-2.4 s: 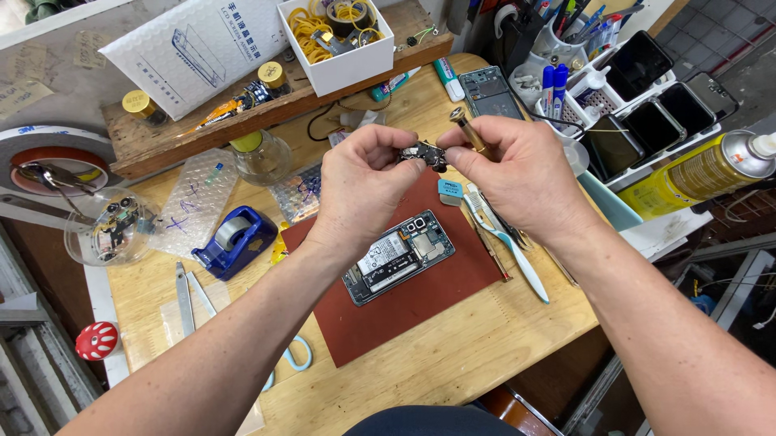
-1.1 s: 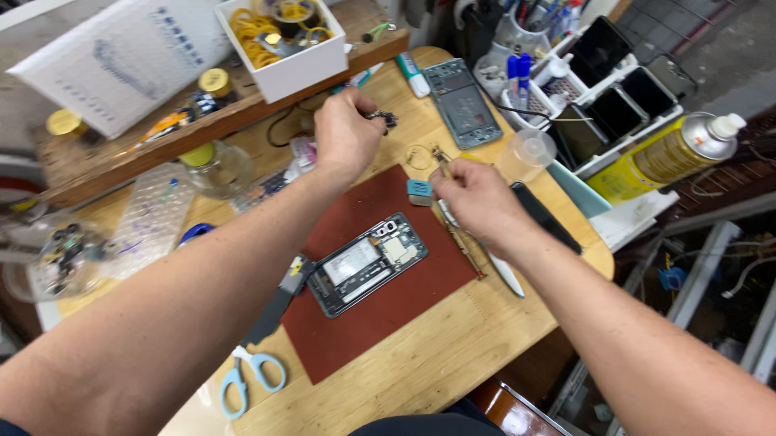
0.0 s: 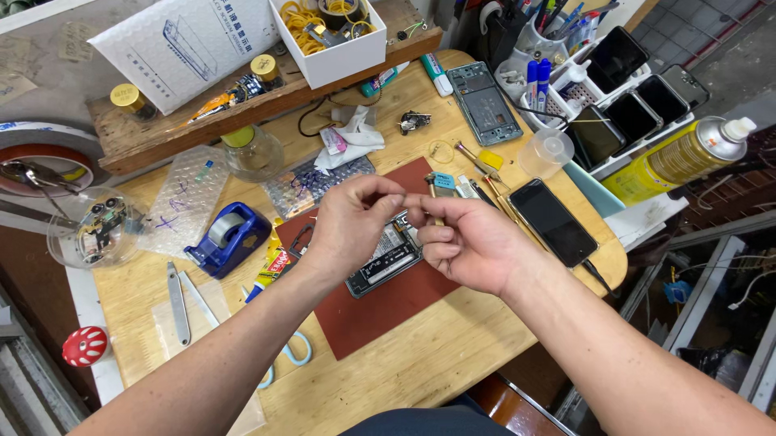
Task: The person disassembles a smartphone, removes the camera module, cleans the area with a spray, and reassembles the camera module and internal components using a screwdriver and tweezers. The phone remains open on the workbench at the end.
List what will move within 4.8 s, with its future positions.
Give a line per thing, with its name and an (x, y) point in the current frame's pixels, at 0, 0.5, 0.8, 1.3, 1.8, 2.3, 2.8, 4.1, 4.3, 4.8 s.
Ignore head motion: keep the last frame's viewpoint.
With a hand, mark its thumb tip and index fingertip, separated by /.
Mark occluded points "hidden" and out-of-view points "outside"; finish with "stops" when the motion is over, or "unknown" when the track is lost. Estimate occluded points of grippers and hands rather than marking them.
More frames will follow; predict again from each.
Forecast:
brass precision screwdriver: (435, 203) (450, 194) (436, 186) (429, 184) (432, 183) (423, 187) (446, 189) (417, 205) (407, 203) (402, 205)
left hand: (396, 196)/(398, 196) (366, 209)/(367, 202) (358, 213)/(368, 204) (358, 208)/(367, 202) (362, 207)/(371, 200) (371, 210)/(374, 203) (372, 221)/(381, 215) (398, 270)/(398, 231) stops
right hand: (423, 201)/(410, 203) (464, 163)/(438, 181) (440, 176)/(459, 144) (431, 172)/(447, 138) (434, 170)/(447, 138) (420, 182)/(427, 159) (440, 189)/(447, 161) (409, 208)/(414, 186) (404, 206)/(397, 184) (397, 209)/(392, 189)

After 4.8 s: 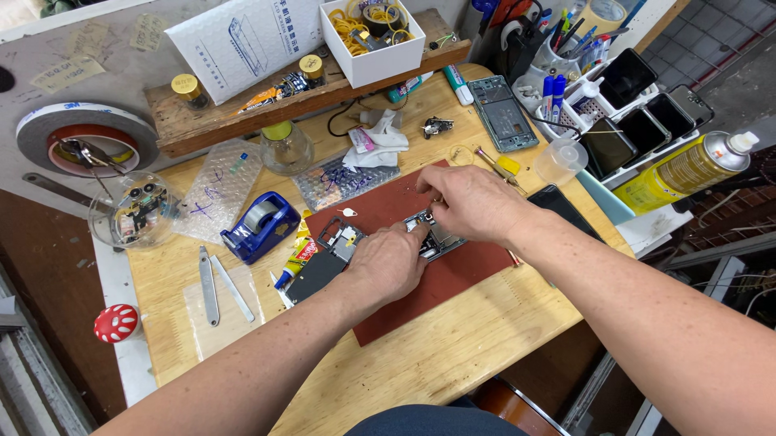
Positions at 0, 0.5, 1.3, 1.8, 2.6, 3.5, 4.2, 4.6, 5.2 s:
brass precision screwdriver: (433, 201) hidden hidden hidden hidden hidden (496, 280) (497, 299) (500, 262)
black inner cover with charging coil sheet: (324, 262) (324, 262) (324, 262) (324, 262) (324, 262) (324, 262) (324, 262) (324, 262) (371, 237)
left hand: (419, 261)/(422, 229) (419, 262)/(420, 231) (422, 262)/(421, 232) (422, 263)/(422, 231) (423, 263)/(422, 229) (420, 260)/(423, 232) (422, 274)/(430, 241) (430, 274)/(437, 239) (354, 276)/(329, 237)
right hand: (429, 205)/(424, 187) (433, 209)/(439, 197) (426, 199)/(427, 183) (429, 201)/(431, 182) (429, 198)/(422, 176) (426, 202)/(421, 181) (495, 266)/(479, 227) (490, 277)/(460, 231) (495, 255)/(482, 217)

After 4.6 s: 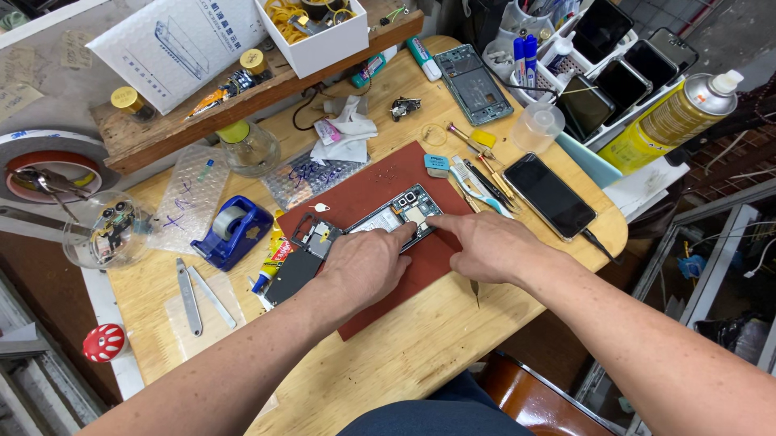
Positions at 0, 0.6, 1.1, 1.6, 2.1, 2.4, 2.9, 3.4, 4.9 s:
brass precision screwdriver: (474, 283) (477, 244) (473, 229) (462, 230) (469, 230) hidden hidden hidden (459, 247)
opened smartphone with exposed internals: (390, 226) (390, 226) (390, 226) (390, 226) (390, 226) (390, 226) (390, 226) (390, 226) (379, 206)
black inner cover with charging coil sheet: (299, 260) (307, 248) (310, 251) (308, 248) (331, 235) (408, 216) (408, 218) (408, 222) (384, 192)
left hand: (403, 264)/(409, 228) (326, 274)/(296, 238) (322, 269)/(300, 237) (318, 269)/(293, 237) (337, 249)/(316, 223) (405, 233)/(392, 199) (407, 237)/(393, 219) (407, 248)/(393, 202) (388, 152)/(391, 148)
right hand: (463, 262)/(432, 216) (470, 237)/(456, 198) (465, 229)/(471, 181) (457, 225)/(463, 185) (464, 226)/(476, 184) (449, 198)/(453, 194) (428, 214)/(436, 204) (430, 216)/(440, 206) (423, 138)/(413, 143)

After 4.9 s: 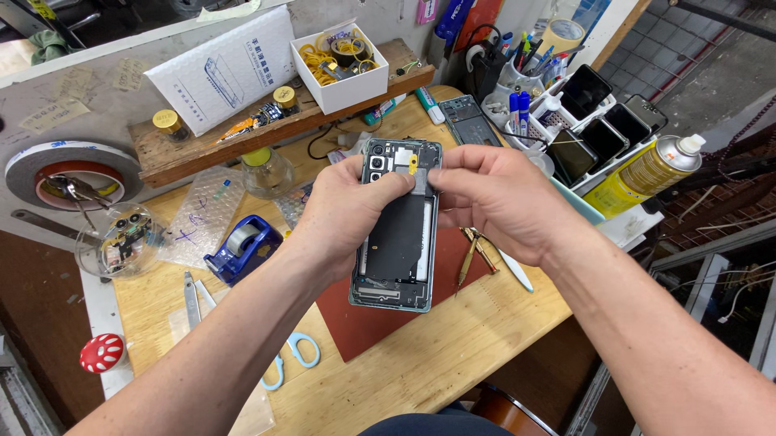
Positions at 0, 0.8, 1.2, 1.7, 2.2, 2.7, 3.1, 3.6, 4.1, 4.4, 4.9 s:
opened smartphone with exposed internals: (396, 225) (408, 225) (408, 224) (409, 223) (403, 230) (403, 236) (405, 226) (413, 231) (415, 233) (402, 229) (398, 229)
black inner cover with charging coil sheet: (398, 216) (407, 216) (407, 216) (409, 215) (404, 221) (406, 228) (405, 219) (419, 214) (419, 221) (429, 207) (431, 219)
left hand: (407, 180)/(408, 177) (415, 210)/(413, 173) (404, 205)/(408, 172) (393, 207)/(402, 158) (392, 209)/(398, 166) (394, 217)/(402, 173) (392, 211)/(389, 167) (412, 215)/(419, 190) (415, 219)/(418, 185) (401, 215)/(405, 186) (398, 216)/(401, 186)
right hand: (438, 170)/(428, 173) (435, 189)/(426, 179) (439, 188)/(430, 174) (429, 205)/(433, 145) (427, 214)/(440, 165) (434, 209)/(438, 180) (451, 195)/(454, 164) (399, 214)/(432, 174) (406, 207)/(433, 162) (432, 207)/(428, 161) (450, 198)/(440, 171)

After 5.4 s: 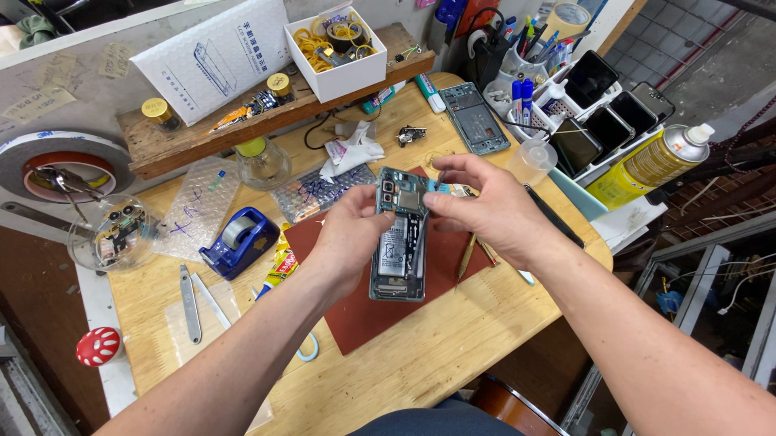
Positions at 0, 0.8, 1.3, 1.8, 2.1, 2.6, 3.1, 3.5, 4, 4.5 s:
opened smartphone with exposed internals: (400, 235) (392, 261) (399, 259) (402, 251) stops
black inner cover with charging coil sheet: (429, 206) (412, 250) (418, 243) (408, 249) (405, 257) (398, 256) stops
left hand: (392, 216)/(392, 194) (394, 238)/(401, 226) (410, 269)/(392, 224) (404, 277)/(399, 212) (404, 228)/(401, 222) (388, 237)/(391, 231) stops
right hand: (433, 199)/(435, 166) (434, 233)/(433, 221) (436, 229)/(436, 215) (428, 252)/(436, 241) (421, 258)/(425, 245) (434, 260)/(421, 246) (431, 259)/(416, 244) (430, 260)/(416, 245) (418, 238)/(425, 234) (411, 240)/(427, 238)

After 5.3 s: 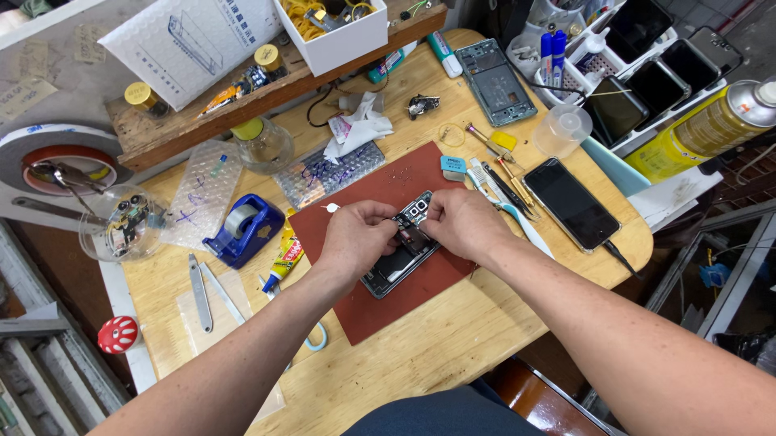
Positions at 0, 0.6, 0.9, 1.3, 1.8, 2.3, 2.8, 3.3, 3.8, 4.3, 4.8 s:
black inner cover with charging coil sheet: (407, 242) (414, 237) (407, 245) (408, 245) (409, 245) (410, 244) (420, 235) (423, 234) (427, 228) stops
left hand: (394, 224)/(398, 216) (404, 223)/(399, 208) (400, 229)/(406, 207) (405, 226)/(404, 206) (404, 226)/(404, 206) (405, 224)/(404, 205) (410, 234)/(395, 192) (420, 251)/(410, 221) (434, 262)/(430, 233) (426, 265)/(429, 231) (425, 264)/(430, 229)
right hand: (424, 226)/(436, 223) (433, 234)/(440, 229) (422, 250)/(431, 244) (450, 206)/(453, 205) (442, 208)/(453, 210) (434, 211)/(453, 210) (449, 178)/(448, 196) (445, 220)/(451, 212) (446, 220)/(448, 212) (453, 223)/(453, 215) (455, 228)/(459, 217)

